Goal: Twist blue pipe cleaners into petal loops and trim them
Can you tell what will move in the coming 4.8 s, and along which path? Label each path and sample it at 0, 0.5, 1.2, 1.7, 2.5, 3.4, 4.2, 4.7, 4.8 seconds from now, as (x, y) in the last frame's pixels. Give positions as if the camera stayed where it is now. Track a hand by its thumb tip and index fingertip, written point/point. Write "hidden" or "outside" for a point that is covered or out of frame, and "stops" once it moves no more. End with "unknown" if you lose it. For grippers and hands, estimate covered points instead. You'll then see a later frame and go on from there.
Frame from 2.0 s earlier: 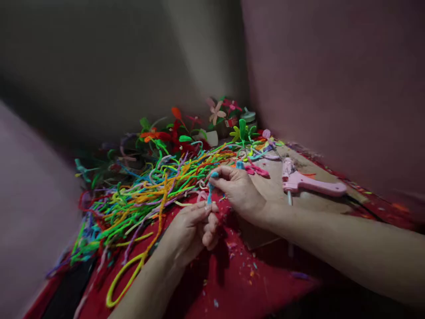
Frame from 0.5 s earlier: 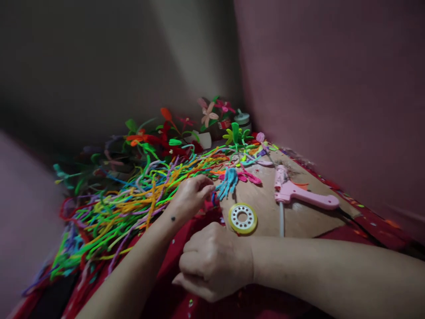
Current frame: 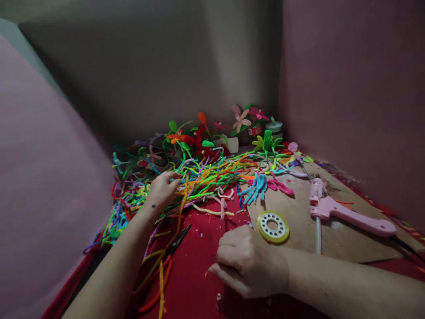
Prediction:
long blue pipe cleaner: hidden hidden (187, 161) (174, 152) (211, 173) (232, 198) (241, 189) (242, 259) (243, 260)
left hand: (180, 180)/(183, 179) (193, 196)/(193, 203) (188, 163)/(190, 164) (167, 151)/(171, 149) (205, 172)/(212, 168) (190, 198)/(195, 190) (192, 203)/(195, 206) (209, 199)/(211, 202) (202, 197)/(205, 198)
right hand: (215, 271)/(229, 273) (214, 267)/(228, 274) (215, 264)/(227, 268) (216, 266)/(227, 270) (225, 196)/(215, 206) (233, 192)/(231, 197) (245, 173)/(244, 177) (224, 233)/(218, 240) (222, 236)/(219, 243)

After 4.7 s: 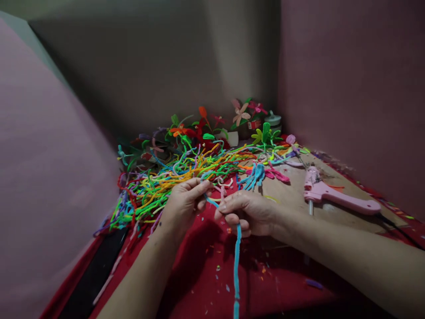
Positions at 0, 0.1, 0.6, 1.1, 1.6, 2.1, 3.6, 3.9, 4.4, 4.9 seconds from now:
long blue pipe cleaner: (238, 232) (240, 234) (238, 233) (231, 187) (227, 188) (226, 193) (210, 189) (212, 188) (211, 188) (203, 186)
left hand: (209, 181)/(211, 186) (203, 181)/(205, 183) (186, 177)/(192, 174) (222, 200)/(223, 185) (220, 192)/(223, 189) (224, 194)/(221, 189) (222, 193)/(221, 193) (224, 194)/(227, 192) (222, 192)/(220, 191) (215, 189)/(215, 188)
right hand: (222, 211)/(218, 217) (221, 214)/(219, 220) (218, 214)/(217, 220) (234, 175)/(231, 174) (225, 182)/(223, 183) (222, 196)/(222, 199) (224, 208)/(226, 202) (223, 212)/(227, 205) (223, 217)/(233, 206) (220, 202)/(218, 205)

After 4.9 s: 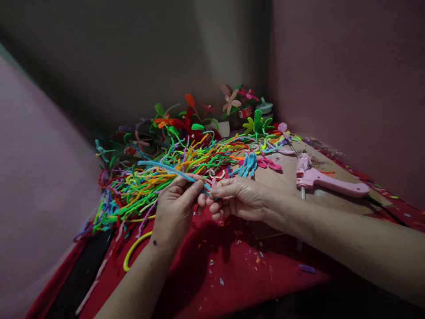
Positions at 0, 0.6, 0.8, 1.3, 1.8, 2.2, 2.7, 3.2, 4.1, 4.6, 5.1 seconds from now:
long blue pipe cleaner: (191, 179) (197, 168) (195, 166) (189, 173) (193, 172) (193, 173) (196, 174) (195, 177) (205, 182) (210, 180) (209, 182)
left hand: (204, 182)/(204, 181) (192, 179)/(172, 157) (201, 182)/(203, 188) (206, 182)/(203, 194) (210, 184)/(206, 198) (210, 183)/(206, 193) (211, 183)/(207, 192) (209, 182)/(204, 190) (213, 187)/(206, 189) (212, 184)/(210, 196) (208, 185)/(207, 193)
right hand: (210, 195)/(207, 198) (214, 181)/(222, 179) (213, 181)/(223, 179) (212, 191)/(209, 198) (211, 198)/(213, 199) (209, 198)/(213, 204) (209, 198)/(215, 208) (214, 193)/(220, 208) (213, 194)/(212, 196) (216, 193)/(218, 195) (216, 193)/(217, 196)

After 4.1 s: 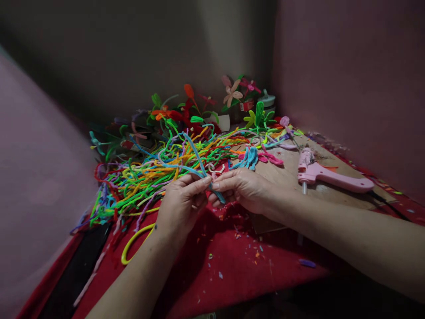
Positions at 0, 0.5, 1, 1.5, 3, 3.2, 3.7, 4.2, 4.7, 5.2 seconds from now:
long blue pipe cleaner: (204, 175) (209, 174) (208, 176) (209, 189) (203, 182) (203, 186) (209, 195) (214, 200) (213, 199) (216, 196)
left hand: (213, 180)/(205, 183) (211, 177)/(209, 190) (207, 178)/(206, 187) (208, 195)/(212, 194) (201, 182)/(199, 191) (201, 186)/(196, 194) (203, 192)/(198, 202) (206, 185)/(205, 193) (208, 183)/(207, 191) (211, 182)/(209, 185)
right hand: (212, 188)/(211, 190) (215, 187)/(217, 189) (215, 187)/(216, 191) (216, 196)/(219, 198) (209, 193)/(216, 201) (213, 197)/(222, 208) (209, 185)/(203, 187) (210, 197)/(219, 204) (210, 197)/(215, 203) (212, 194)/(217, 195)

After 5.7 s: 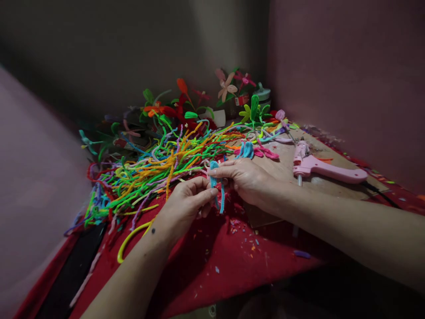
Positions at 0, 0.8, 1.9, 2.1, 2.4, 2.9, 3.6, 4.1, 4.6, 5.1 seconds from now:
long blue pipe cleaner: (214, 178) (211, 181) (213, 170) (212, 172) (212, 174) (212, 173) (213, 176) (211, 176) (215, 174) (202, 168)
left hand: (223, 192)/(215, 198) (214, 191)/(207, 191) (205, 182)/(201, 184) (203, 179)/(199, 180) (205, 183)/(206, 184) (213, 185)/(213, 189) (214, 183)/(210, 186) (212, 182)/(209, 183) (215, 184)/(214, 181) (200, 176)/(197, 178)
right hand: (210, 175)/(217, 177) (208, 189)/(210, 187) (210, 172)/(217, 173) (209, 173)/(212, 176) (210, 175)/(213, 178) (207, 174)/(212, 176) (208, 179)/(214, 180) (205, 171)/(214, 175) (212, 167)/(219, 167) (209, 187)/(218, 191)

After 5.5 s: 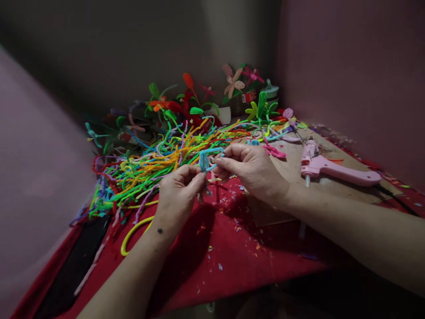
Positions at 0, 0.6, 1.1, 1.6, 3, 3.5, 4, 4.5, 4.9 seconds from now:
long blue pipe cleaner: (205, 161) (212, 165) (214, 167) (218, 171) (213, 174) (213, 182) (212, 182) (209, 179) (207, 180)
left hand: (209, 174)/(207, 180) (217, 179)/(215, 182) (220, 178)/(218, 175) (218, 182)/(216, 184) (214, 179)/(209, 175) (212, 183)/(213, 184) (208, 179)/(209, 178) (212, 182)/(209, 185) (213, 186)/(210, 184)
right hand: (214, 160)/(220, 167) (213, 173)/(222, 181) (212, 161)/(218, 166) (213, 165)/(217, 170) (209, 187)/(213, 192) (214, 191)/(221, 197) (210, 191)/(216, 198) (211, 190)/(218, 197) (210, 192)/(215, 193)

